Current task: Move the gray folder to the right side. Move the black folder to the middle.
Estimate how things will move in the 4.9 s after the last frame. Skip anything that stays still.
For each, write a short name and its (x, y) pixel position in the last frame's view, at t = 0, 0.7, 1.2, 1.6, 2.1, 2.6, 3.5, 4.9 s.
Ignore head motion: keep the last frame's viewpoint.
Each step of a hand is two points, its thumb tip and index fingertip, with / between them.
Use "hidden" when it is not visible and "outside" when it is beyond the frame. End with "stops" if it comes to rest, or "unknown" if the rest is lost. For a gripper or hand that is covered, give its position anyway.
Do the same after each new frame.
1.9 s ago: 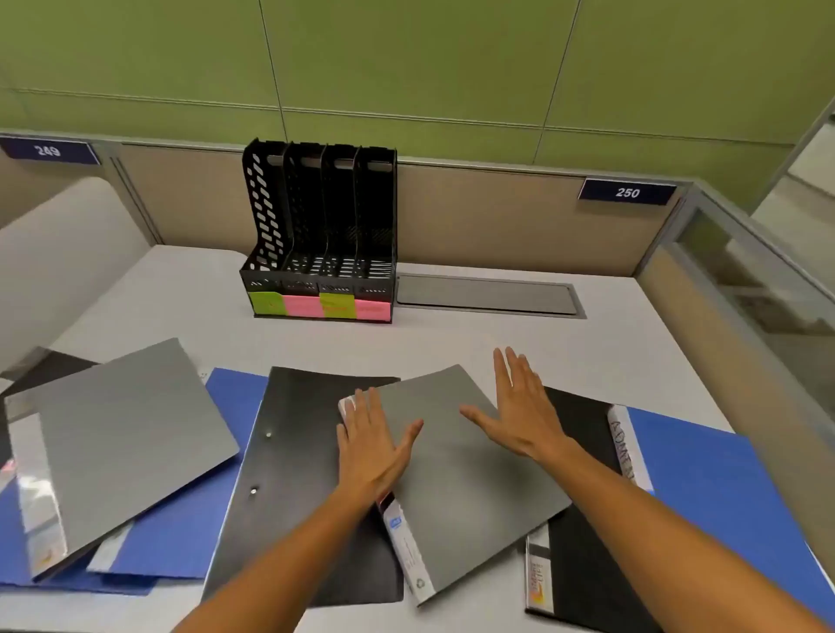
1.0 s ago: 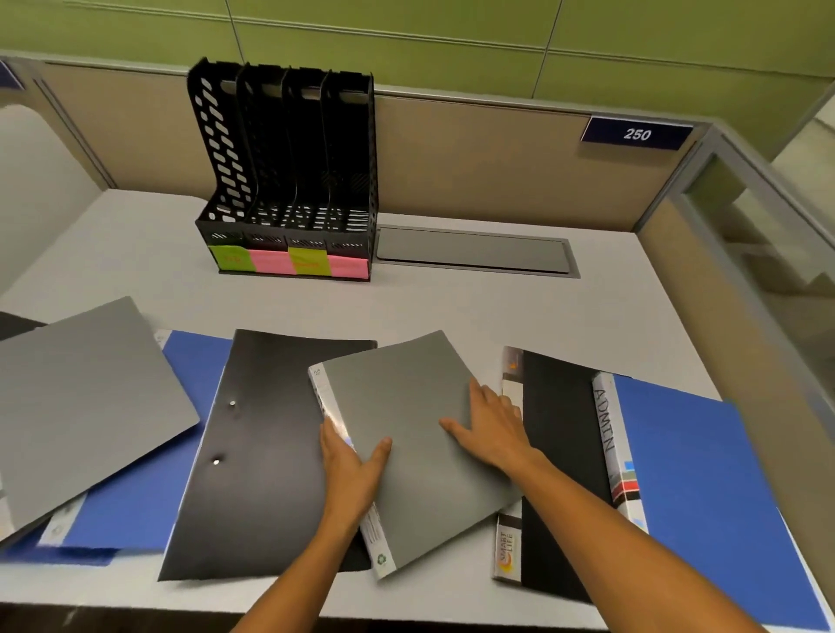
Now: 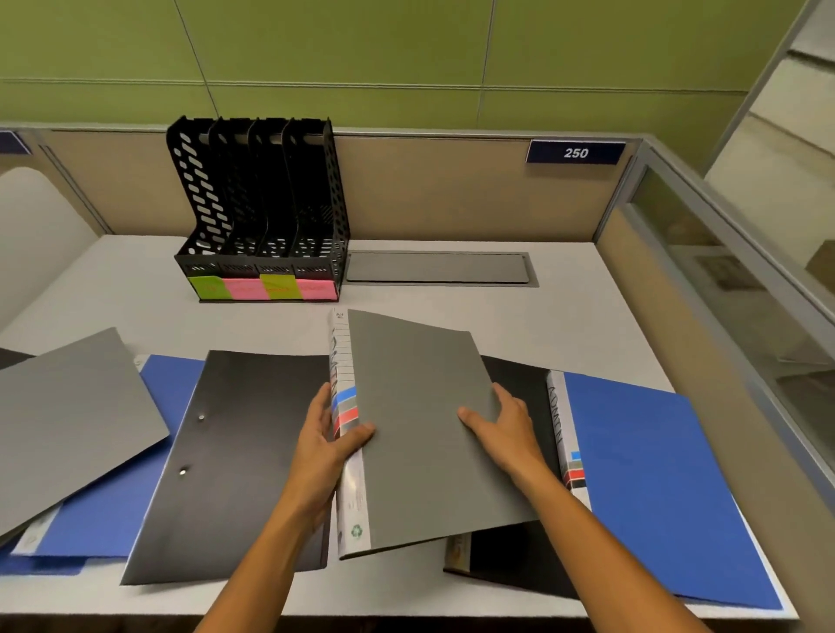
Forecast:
gray ADMIN folder: (424, 433) (511, 406) (661, 490) (652, 499) (670, 493) (664, 493) (641, 463) (641, 463)
black FINANCE folder: (522, 476) (522, 476) (522, 476) (522, 476) (522, 476) (522, 476) (513, 472) (448, 440)
left hand: (377, 428)/(343, 383) (494, 403)/(487, 390) (642, 475)/(605, 415) (612, 487)/(564, 441) (634, 483)/(577, 439) (541, 454)/(530, 438) (471, 460)/(450, 452) (418, 443)/(388, 429)
right hand: (460, 408)/(486, 382) (576, 431)/(607, 412) (716, 504)/(739, 497) (690, 506)/(712, 496) (612, 488)/(623, 457) (578, 505)/(617, 456) (502, 523)/(529, 467) (482, 458)/(497, 438)

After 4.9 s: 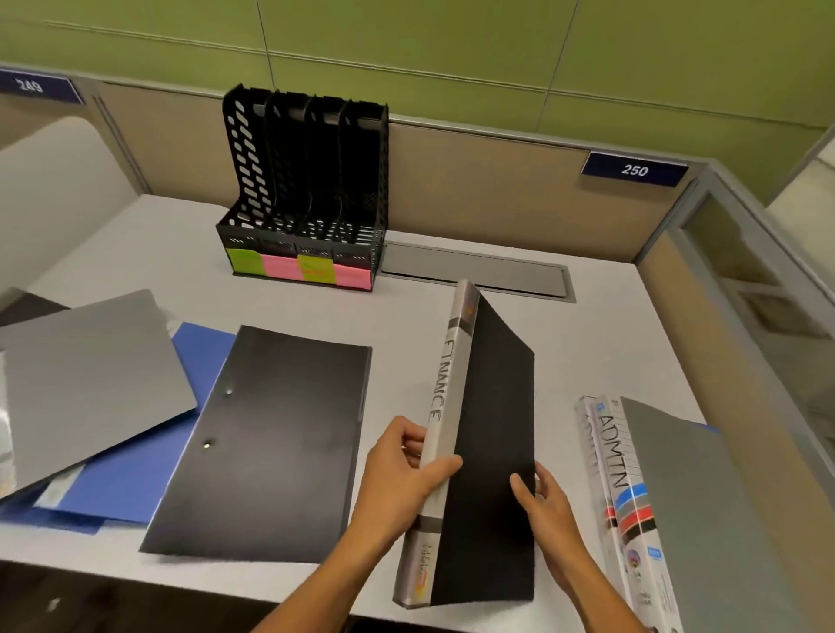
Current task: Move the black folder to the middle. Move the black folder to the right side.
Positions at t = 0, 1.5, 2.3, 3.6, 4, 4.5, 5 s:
black FINANCE folder: (476, 450) (470, 476) stops
black SPORTS folder: (271, 437) (271, 437) (285, 435) (304, 427) (310, 370) (371, 369) (356, 450)
left hand: (459, 454)/(427, 435) (355, 538)/(351, 505) (226, 473)/(176, 454) (251, 449)/(235, 422) (205, 434)/(202, 403) (206, 443)/(210, 428) (188, 438)/(206, 411)
right hand: (510, 474)/(525, 455) (381, 523)/(409, 468) (281, 516)/(337, 460) (298, 461)/(340, 439) (291, 415)/(353, 373) (399, 385)/(400, 364) (471, 433)/(409, 406)

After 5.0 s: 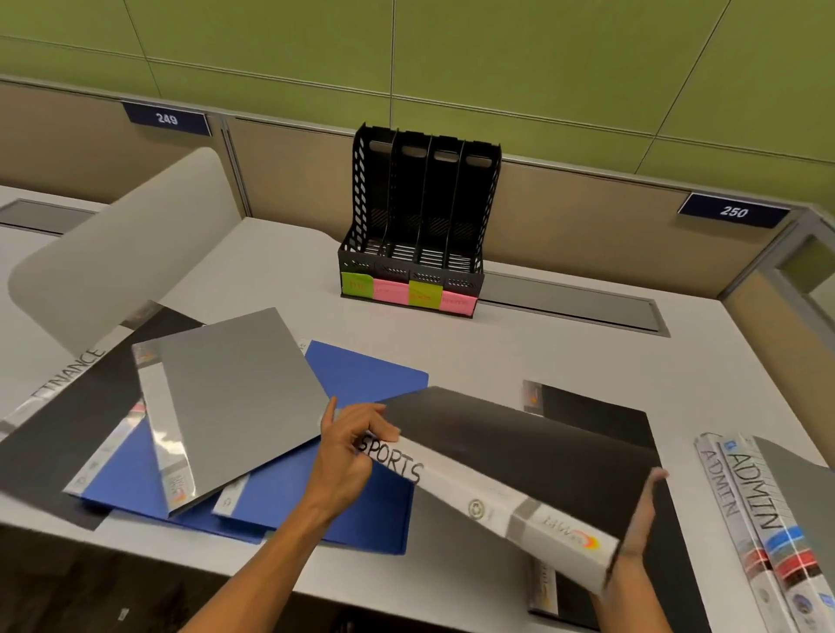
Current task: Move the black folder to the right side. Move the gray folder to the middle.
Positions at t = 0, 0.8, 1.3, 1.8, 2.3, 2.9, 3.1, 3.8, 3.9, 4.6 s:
black SPORTS folder: (511, 476) (461, 481) (445, 476) (452, 470) stops
gray SPORTS folder: (228, 402) (228, 402) (228, 402) (228, 402) (231, 392) (259, 375) (302, 359) (442, 475) (449, 479) (455, 476)
left hand: (365, 456)/(394, 431) (396, 455)/(380, 429) (390, 459)/(389, 433) (335, 457)/(331, 433) (198, 437)/(175, 417) (208, 426)/(173, 409) (242, 406)/(214, 379) (381, 500)/(368, 464) (385, 507)/(376, 472) (314, 454)/(297, 425)
right hand: (673, 468)/(598, 437) (481, 552)/(484, 540) (421, 563)/(418, 574) (370, 499)/(369, 496) (309, 414)/(339, 387) (336, 398)/(341, 382) (363, 393)/(386, 378) (457, 513)/(507, 486) (447, 522)/(498, 493) (400, 506)/(443, 454)

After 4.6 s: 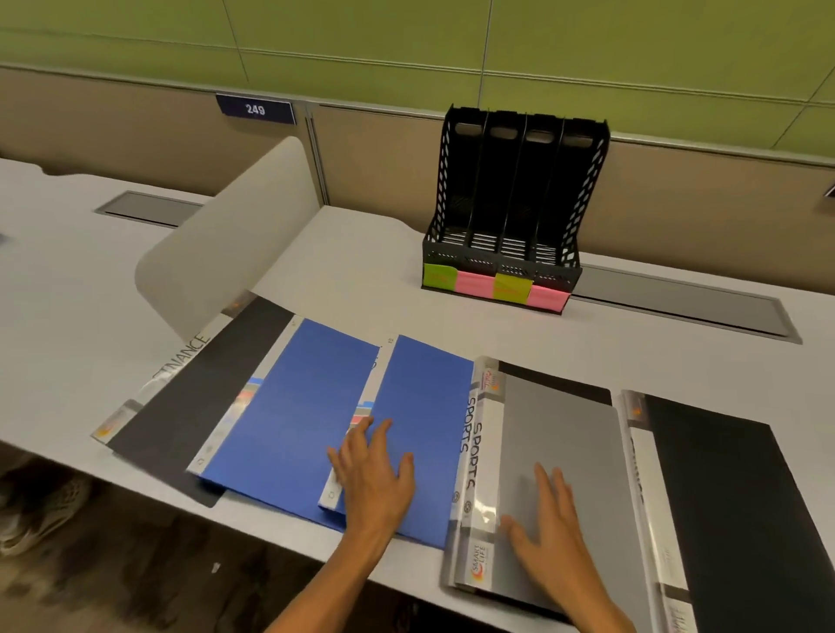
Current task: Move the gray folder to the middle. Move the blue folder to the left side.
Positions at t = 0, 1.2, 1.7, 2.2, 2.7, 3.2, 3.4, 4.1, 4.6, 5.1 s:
blue folder: (294, 418) (289, 422) (266, 374) (287, 321) (383, 419) (385, 427) (389, 425) (327, 420) (329, 427) (334, 424)
blue folder: (407, 437) (407, 437) (407, 437) (407, 437) (407, 437) (395, 439) (396, 439) (344, 438) (336, 439) (337, 434)
black FINANCE folder: (202, 392) (202, 392) (202, 392) (202, 392) (202, 392) (202, 392) (202, 392) (202, 392) (202, 392) (219, 389)
left hand: (410, 455)/(392, 423) (269, 430)/(233, 426) (221, 387)/(187, 369) (245, 352)/(192, 329) (329, 417)/(304, 414) (329, 414)/(343, 425) (346, 420)/(357, 428) (288, 421)/(290, 424) (278, 414)/(285, 403) (216, 392)/(172, 363)
right hand: (500, 516)/(543, 465) (372, 515)/(391, 450) (384, 521)/(394, 460) (413, 522)/(423, 460) (414, 512)/(432, 460) (413, 512)/(450, 464) (421, 511)/(460, 463) (351, 532)/(394, 471) (323, 545)/(374, 485) (268, 492)/(306, 421)

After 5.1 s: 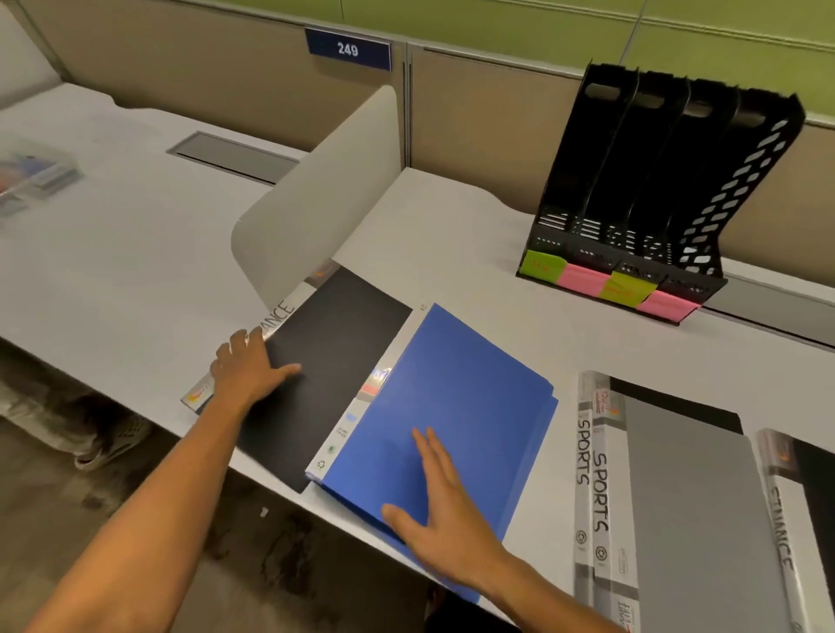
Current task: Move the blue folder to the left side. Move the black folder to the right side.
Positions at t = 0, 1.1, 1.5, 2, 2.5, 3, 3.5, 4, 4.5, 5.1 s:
blue folder: (431, 435) (431, 435) (431, 435) (431, 435) (431, 435) (431, 435) (431, 435) (431, 435) (456, 451) (411, 408)
blue folder: (438, 450) (438, 450) (438, 450) (438, 450) (438, 450) (438, 450) (438, 450) (438, 450) (463, 469) (413, 423)
black FINANCE folder: (307, 368) (249, 340) (397, 401) (642, 502) outside outside outside outside stops
left hand: (302, 370)/(257, 333) (173, 346)/(157, 326) unknown
right hand: (378, 504)/(414, 428) (262, 388)/(327, 368) unknown

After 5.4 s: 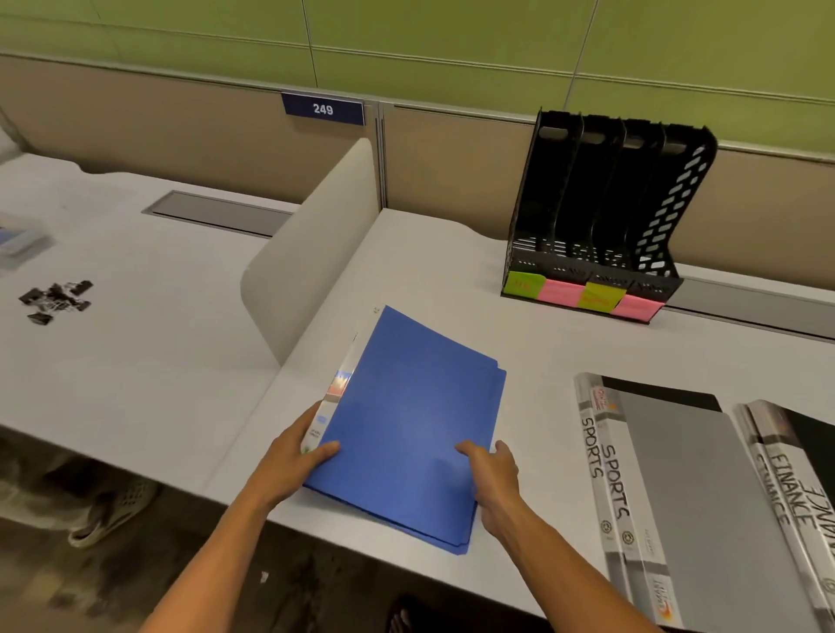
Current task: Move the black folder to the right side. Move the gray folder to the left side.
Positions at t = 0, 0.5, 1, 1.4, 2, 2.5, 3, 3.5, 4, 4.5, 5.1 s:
black FINANCE folder: (783, 502) (783, 502) (783, 502) (783, 502) (783, 502) (783, 502) (783, 502) (783, 502) (783, 502) outside (809, 552)
black SPORTS folder: (685, 496) (685, 496) (685, 496) (685, 496) (661, 488) (594, 479) (579, 483) (585, 488) stops
gray SPORTS folder: (698, 512) (698, 512) (698, 512) (696, 520) (672, 497) (597, 483) (581, 486) (587, 495) stops
blue folder: (404, 422) (397, 421) (356, 412) stops
blue folder: (408, 431) (402, 429) (361, 419) stops
black FINANCE folder: (805, 483) (805, 483) (805, 483) (805, 483) (805, 483) (805, 483) (805, 483) (805, 483) (805, 483) outside (834, 562)
left hand: (344, 439)/(331, 403) (353, 405)/(334, 377) (627, 487)/(572, 452) (648, 497)/(609, 484) (626, 471)/(608, 457) (540, 456)/(534, 454) (529, 452)/(521, 453) (568, 466)/(550, 424) (731, 502)/(692, 455) outside/(796, 516) outside/(799, 520)
right hand: (458, 446)/(481, 443) (509, 442)/(528, 426) (700, 493)/(754, 462) (701, 511)/(750, 501) (737, 491)/(775, 482) (662, 499)/(658, 485) (636, 503)/(643, 493) (659, 503)/(691, 486) outside outside outside

